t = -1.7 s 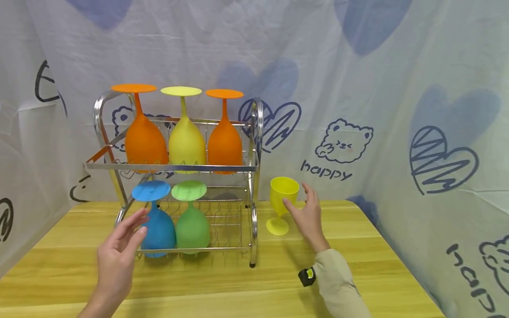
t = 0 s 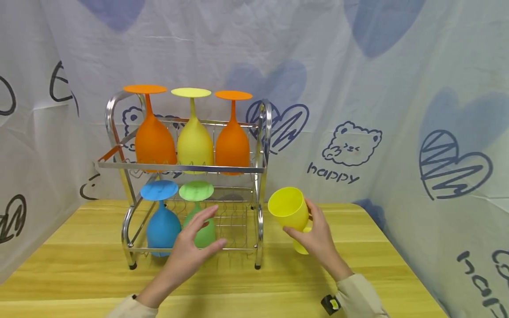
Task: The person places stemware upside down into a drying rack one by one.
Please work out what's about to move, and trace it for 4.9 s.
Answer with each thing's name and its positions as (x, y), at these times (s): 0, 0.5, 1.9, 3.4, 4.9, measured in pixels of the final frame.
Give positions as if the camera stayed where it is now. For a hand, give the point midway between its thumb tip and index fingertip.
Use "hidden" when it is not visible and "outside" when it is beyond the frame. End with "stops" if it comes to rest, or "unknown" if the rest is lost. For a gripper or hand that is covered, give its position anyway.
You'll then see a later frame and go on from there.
yellow plastic goblet: (292, 215) (278, 224) (271, 221) (273, 217) (233, 221)
left hand: (223, 219) (243, 221) (242, 216) (233, 216) (134, 218)
right hand: (290, 211) (277, 224) (278, 236) (272, 215) (234, 216)

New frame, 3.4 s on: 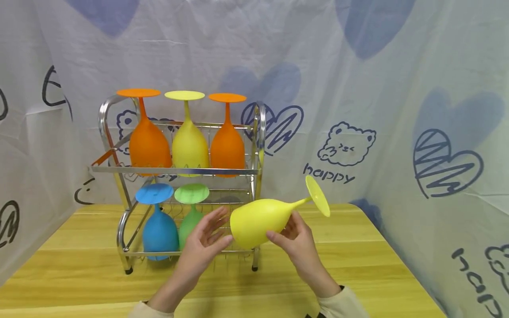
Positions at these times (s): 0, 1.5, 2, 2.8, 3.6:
yellow plastic goblet: (269, 218) (229, 223) (226, 222) (229, 220) (231, 221)
left hand: (228, 218) (129, 222) stops
right hand: (268, 216) (230, 218) (227, 215) (231, 214) (231, 215)

